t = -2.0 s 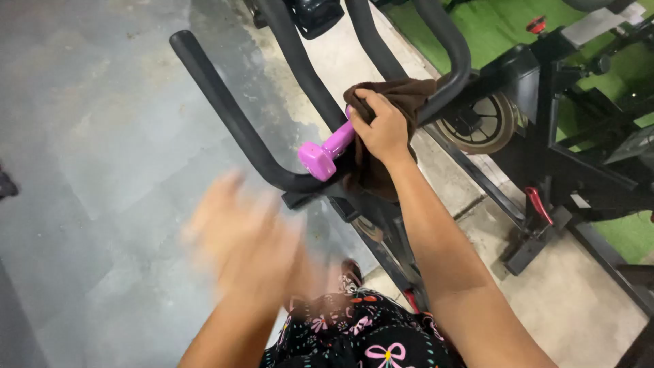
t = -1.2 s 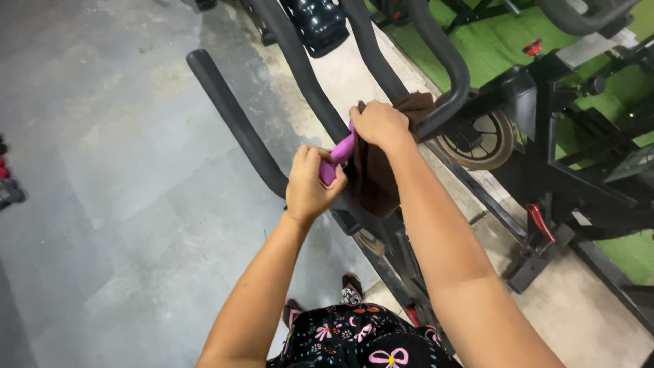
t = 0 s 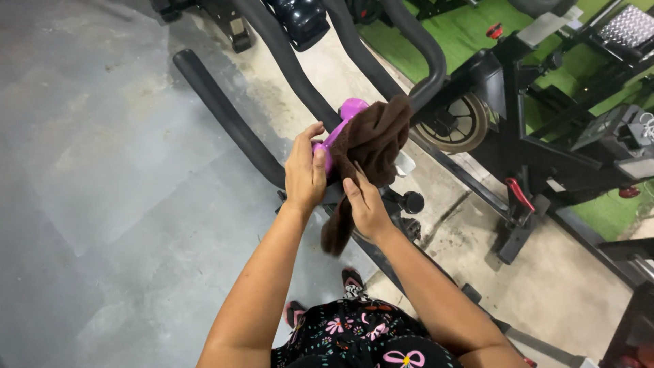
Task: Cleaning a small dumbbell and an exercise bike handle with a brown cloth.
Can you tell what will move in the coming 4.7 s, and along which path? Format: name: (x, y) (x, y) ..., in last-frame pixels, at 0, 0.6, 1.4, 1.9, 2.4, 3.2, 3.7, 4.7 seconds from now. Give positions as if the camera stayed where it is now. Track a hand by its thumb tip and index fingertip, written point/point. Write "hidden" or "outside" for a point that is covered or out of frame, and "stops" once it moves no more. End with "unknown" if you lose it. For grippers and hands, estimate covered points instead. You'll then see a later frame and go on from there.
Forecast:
purple dumbbell: (336, 135) (322, 138) hidden hidden (341, 134) (341, 134) (341, 130) (350, 121)
brown cloth: (371, 146) (370, 128) (364, 126) (360, 129) (377, 140) (362, 147) (371, 140) (372, 144)
left hand: (322, 148)/(319, 126) (321, 144)/(309, 120) (318, 143)/(315, 119) (315, 139)/(318, 123) (321, 139)/(324, 136) (324, 142)/(326, 139) (318, 137)/(319, 135) (361, 130)/(338, 115)
right hand: (348, 181)/(340, 161) (326, 137)/(322, 135) (321, 133)/(318, 135) (343, 172)/(336, 150) (410, 117)/(384, 113) (356, 94)/(363, 95) (381, 89)/(380, 90) (381, 84)/(379, 90)

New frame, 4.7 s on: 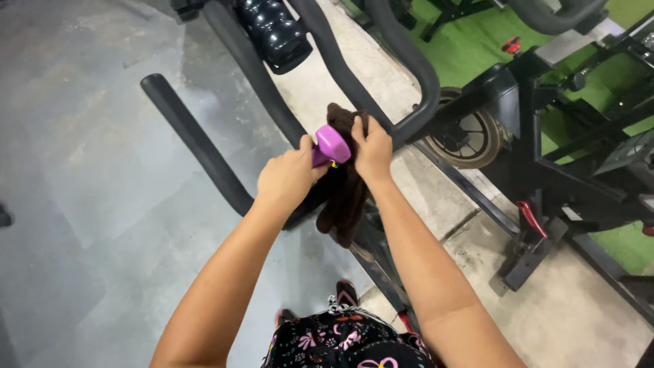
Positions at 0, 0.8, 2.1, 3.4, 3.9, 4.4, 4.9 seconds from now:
purple dumbbell: (318, 155) (296, 190) (297, 184) (295, 177) (259, 218) (159, 298) outside
brown cloth: (347, 176) (345, 173) (334, 182) (349, 171) (349, 171) (349, 171) hidden
left hand: (329, 166)/(305, 148) (320, 191)/(315, 177) (319, 186)/(317, 171) (318, 200)/(291, 159) (248, 228)/(251, 214) (136, 296)/(157, 288) outside/(144, 364)
right hand: (356, 116)/(356, 120) (356, 116)/(356, 117) (337, 131)/(354, 112) (302, 192)/(294, 163) (268, 225)/(262, 216) (153, 293)/(158, 299) outside

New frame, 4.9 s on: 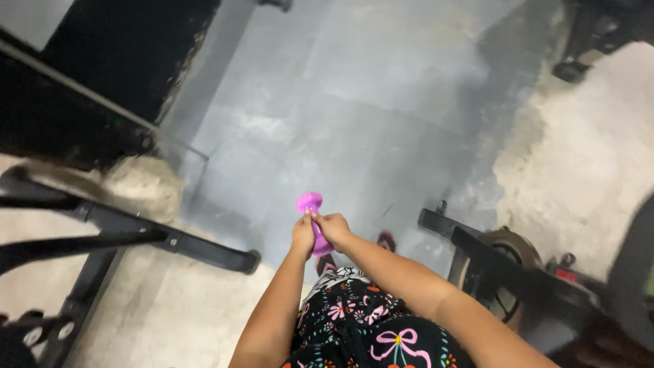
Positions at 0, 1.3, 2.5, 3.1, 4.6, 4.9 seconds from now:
purple dumbbell: (316, 224) (374, 67) outside outside outside outside
left hand: (307, 211)/(314, 216) (371, 60)/(370, 73) outside outside outside outside
right hand: (313, 213)/(313, 227) (376, 61)/(375, 72) outside outside outside outside

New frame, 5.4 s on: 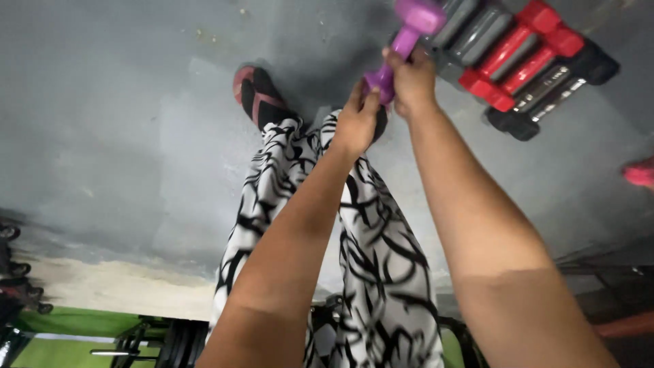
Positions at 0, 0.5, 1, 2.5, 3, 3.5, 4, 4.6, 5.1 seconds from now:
purple dumbbell: (403, 49) (404, 13) (406, 15) (346, 203) (346, 203) hidden hidden hidden hidden
left hand: (376, 89)/(361, 78) (395, 32)/(381, 18) (383, 60)/(374, 34) outside outside outside outside unknown
right hand: (387, 51)/(393, 44) outside (405, 25)/(419, 20) outside outside outside outside unknown

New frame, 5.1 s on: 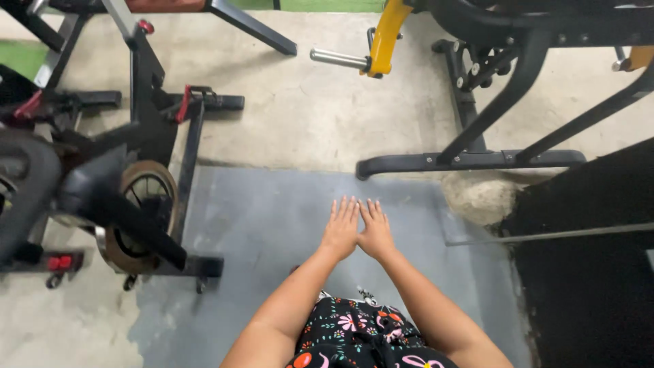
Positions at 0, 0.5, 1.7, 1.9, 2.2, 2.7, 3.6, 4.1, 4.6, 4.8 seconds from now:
left hand: (351, 231)/(355, 203) (301, 190)/(295, 161) (318, 69)/(314, 46) (302, 50)/(300, 27) (255, 16)/outside outside outside outside outside outside
right hand: (354, 233)/(360, 201) (305, 189)/(300, 159) (318, 71)/(317, 48) (304, 52)/(305, 31) (259, 20)/(259, 0) outside outside outside outside outside

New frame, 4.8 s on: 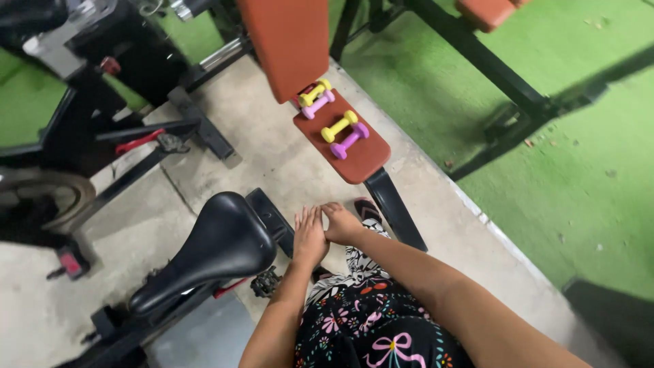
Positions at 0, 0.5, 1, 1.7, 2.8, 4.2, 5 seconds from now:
purple dumbbell: (349, 141) (349, 141) (349, 141) (349, 143) (340, 236) (272, 347) outside
left hand: (323, 234)/(317, 207) (350, 191)/(339, 170) (361, 168)/(348, 148) (350, 162)/(340, 146) (332, 257)/(323, 252) (278, 361)/(268, 363) outside
right hand: (323, 230)/(321, 207) (352, 187)/(342, 169) (363, 157)/(356, 146) (348, 146)/(345, 145) (336, 253)/(333, 244) (284, 350)/(268, 349) outside

